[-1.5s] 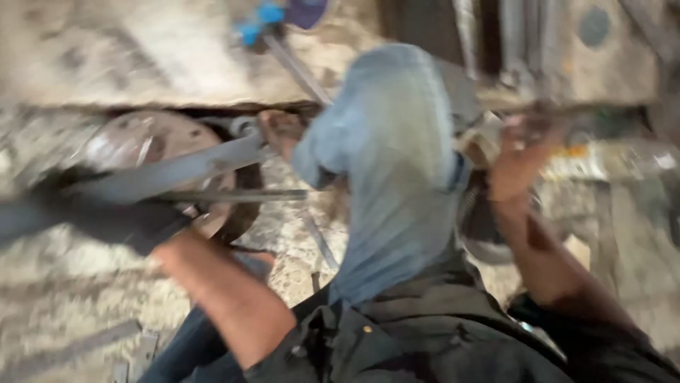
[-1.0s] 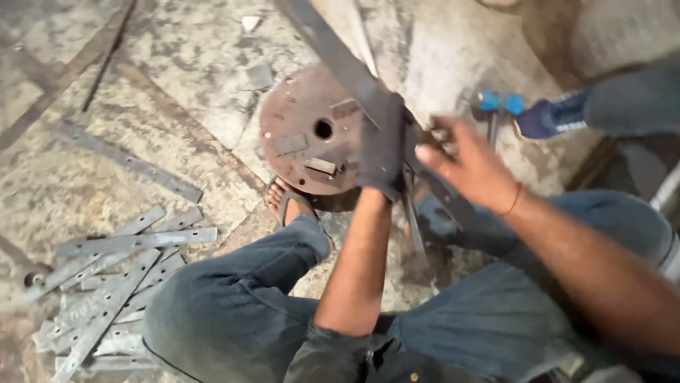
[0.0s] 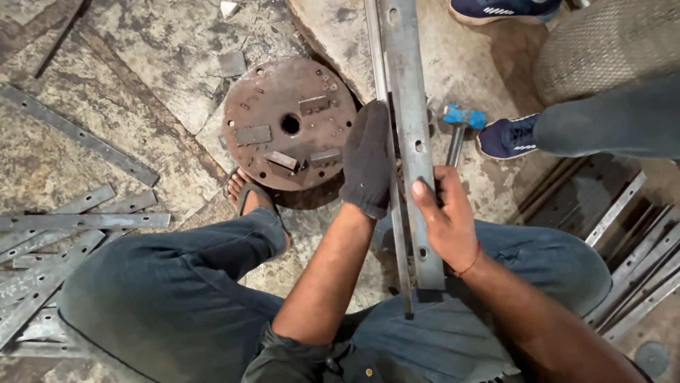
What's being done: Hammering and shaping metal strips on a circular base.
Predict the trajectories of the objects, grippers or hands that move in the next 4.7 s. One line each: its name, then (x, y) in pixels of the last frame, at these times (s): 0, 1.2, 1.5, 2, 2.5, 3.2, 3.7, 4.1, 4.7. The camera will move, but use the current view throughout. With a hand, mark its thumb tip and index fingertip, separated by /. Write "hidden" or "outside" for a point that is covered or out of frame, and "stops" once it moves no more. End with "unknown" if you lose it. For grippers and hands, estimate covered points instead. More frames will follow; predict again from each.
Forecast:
flat steel strip with slotted holes: (415, 133) (414, 154) (402, 153) (396, 155) (399, 159) (403, 153) (402, 157) (401, 157) (413, 158)
long narrow steel straightedge bar: (387, 144) (395, 154) (382, 162) (376, 161) (381, 171) (385, 164) (385, 170) (384, 174) (369, 161)
left hand: (379, 111)/(385, 102) (376, 134)/(405, 122) (366, 126)/(390, 115) (363, 124)/(383, 112) (370, 125)/(392, 121) (374, 118)/(397, 111) (374, 122)/(394, 114) (373, 125)/(392, 117) (355, 116)/(372, 104)
right hand: (416, 188)/(420, 183) (403, 196)/(412, 183) (394, 199)/(403, 186) (390, 202)/(397, 188) (400, 196)/(403, 193) (404, 192)/(406, 189) (403, 194)/(406, 191) (401, 194)/(405, 190) (417, 184)/(418, 178)

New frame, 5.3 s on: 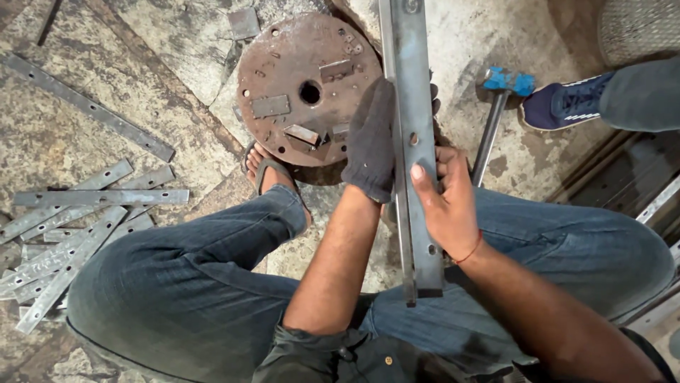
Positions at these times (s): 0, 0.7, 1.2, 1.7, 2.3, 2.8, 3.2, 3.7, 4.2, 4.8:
flat steel strip with slotted holes: (418, 136) (418, 137) (419, 139) (420, 133) (431, 145) (428, 146) (429, 146) (424, 145) (427, 145) (470, 137)
long narrow steel straightedge bar: (397, 138) (397, 141) (400, 142) (398, 133) (376, 123) (406, 140) (406, 145) (403, 143) (405, 138) (387, 162)
left hand: (382, 86)/(408, 73) (383, 88)/(410, 76) (387, 85)/(414, 80) (386, 92)/(407, 83) (357, 85)/(382, 69) (394, 92)/(420, 82) (398, 93)/(421, 85) (391, 90)/(418, 80) (396, 88)/(419, 79) (386, 174)/(376, 175)
right hand: (416, 169)/(424, 157) (415, 168)/(424, 156) (415, 171)/(425, 156) (417, 171)/(433, 154) (429, 166)/(431, 162) (423, 163)/(429, 155) (425, 160)/(431, 155) (421, 159)/(425, 153) (414, 163)/(426, 151) (460, 156)/(469, 158)

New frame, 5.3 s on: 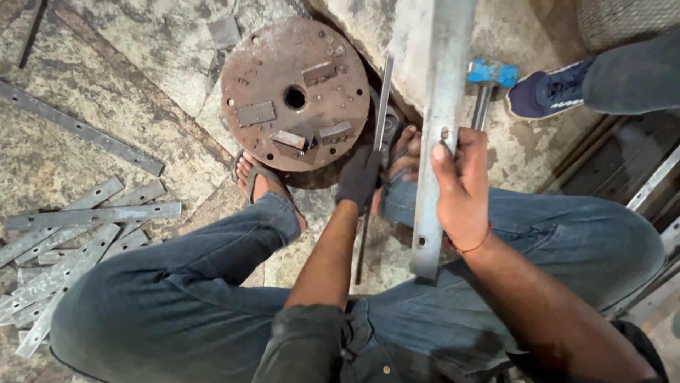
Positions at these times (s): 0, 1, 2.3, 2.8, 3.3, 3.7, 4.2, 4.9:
flat steel strip with slotted holes: (441, 133) (430, 132) (417, 140) (419, 146) (421, 145) (437, 138) (410, 142) (338, 124)
long narrow steel straightedge bar: (374, 168) (382, 118) (388, 133) (400, 145) (409, 150) (381, 144) (357, 186) (311, 187)
left hand: (379, 152)/(376, 154) (392, 73)/(397, 68) (386, 73)/(395, 74) (387, 74)/(400, 78) (389, 75)/(399, 85) (388, 114)/(377, 116) (370, 182)/(361, 186) (355, 170)/(344, 175)
right hand: (437, 149)/(442, 136) (425, 147)/(439, 128) (417, 148)/(425, 130) (417, 151)/(425, 132) (417, 151)/(426, 135) (433, 144)/(449, 133) (404, 155)/(421, 141) (404, 122)/(423, 104)

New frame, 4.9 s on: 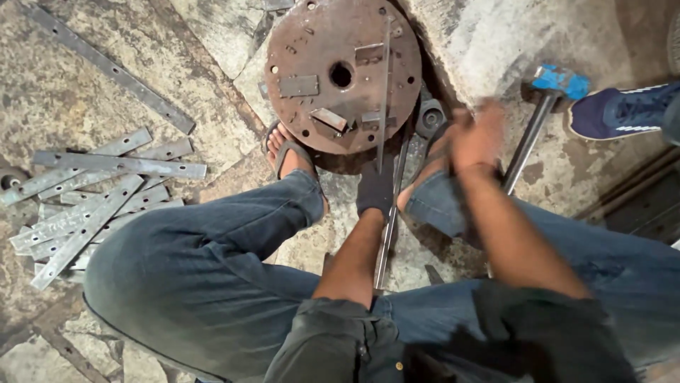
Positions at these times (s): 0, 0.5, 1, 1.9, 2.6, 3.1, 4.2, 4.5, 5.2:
flat steel strip with slotted holes: (384, 106) (376, 102) (387, 106) (403, 112) (389, 84) (398, 89) (397, 82) (399, 124) (388, 108)
blue-headed hammer with steel handle: (535, 128) (534, 120) (484, 48) (419, 108) (437, 111) (454, 101) (432, 92) (404, 111) (400, 105)
left hand: (393, 159)/(378, 162) (387, 150)/(376, 156) (396, 160)/(384, 163) (406, 177)/(401, 180) (400, 135)/(395, 145) (407, 159)/(400, 166) (409, 156)/(402, 156) (400, 174)/(399, 153) (409, 162)/(403, 177)
right hand: (458, 117)/(483, 101) (521, 134)/(540, 133) (472, 74)/(468, 70) (421, 138)/(430, 137) (426, 137)/(439, 123) (436, 127)/(443, 119) (422, 128)/(419, 137) (408, 135)/(423, 142) (413, 123)/(416, 148)

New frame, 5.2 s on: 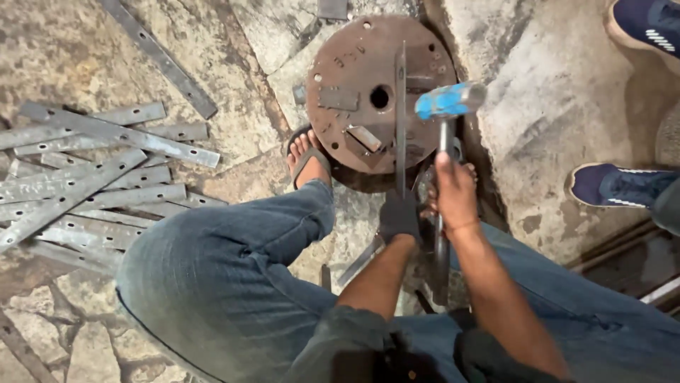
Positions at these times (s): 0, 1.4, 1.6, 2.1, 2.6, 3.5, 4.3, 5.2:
flat steel strip with slotted holes: (402, 133) (409, 125) (413, 130) (411, 132) (406, 101) (403, 135) (406, 89) (398, 138)
blue-headed hammer with steel handle: (446, 144) (501, 110) (435, 118) (482, 112) (487, 100) (481, 105) (472, 129) (473, 107)
left hand: (413, 188)/(403, 200) (411, 184)/(403, 194) (411, 188)/(402, 195) (408, 191)/(402, 198) (407, 165)/(399, 176) (410, 200)/(403, 198) (408, 149)/(401, 159) (401, 196)/(394, 207)
right hand: (442, 158)/(436, 181) (485, 130)/(463, 147) (436, 129)/(434, 144) (461, 125)/(449, 144) (463, 119)/(450, 139) (468, 127)/(453, 150) (454, 143)/(442, 157) (469, 128)/(446, 153)

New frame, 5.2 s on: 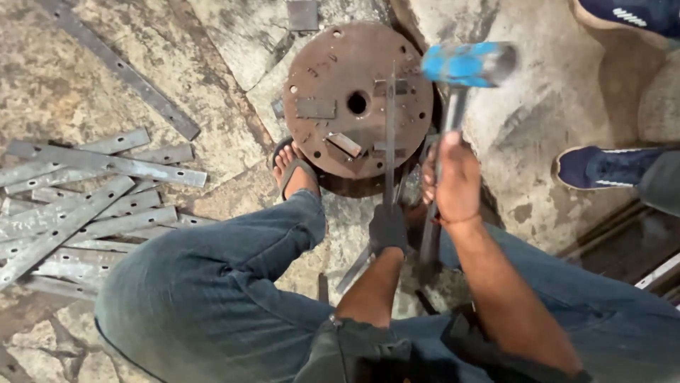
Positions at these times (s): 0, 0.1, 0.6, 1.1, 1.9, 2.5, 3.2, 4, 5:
flat steel strip with slotted holes: (390, 147) (390, 147) (389, 100) (385, 114) (388, 153) (383, 159) (391, 104) (373, 121) (521, 166)
long narrow steel straightedge bar: hidden hidden hidden hidden hidden hidden hidden (386, 241) (397, 230)
blue-headed hammer with steel handle: (454, 117) (477, 120) (470, 122) (458, 125) (415, 118) (427, 127) (440, 126) (507, 125) (553, 123)
left hand: (397, 204)/(391, 215) (396, 201)/(390, 211) (395, 157)/(388, 166) (392, 177)/(388, 189) (396, 207)/(391, 211) (395, 214)/(391, 215) (400, 165)/(391, 176) (381, 164)/(391, 181) (410, 201)/(390, 201)
right hand: (451, 138)/(433, 163) (469, 142)/(444, 157) (460, 137)/(446, 158) (444, 145)/(436, 162) (413, 134)/(415, 146) (423, 134)/(419, 155) (430, 146)/(424, 171) (491, 142)/(508, 130) (519, 173)/(518, 167)

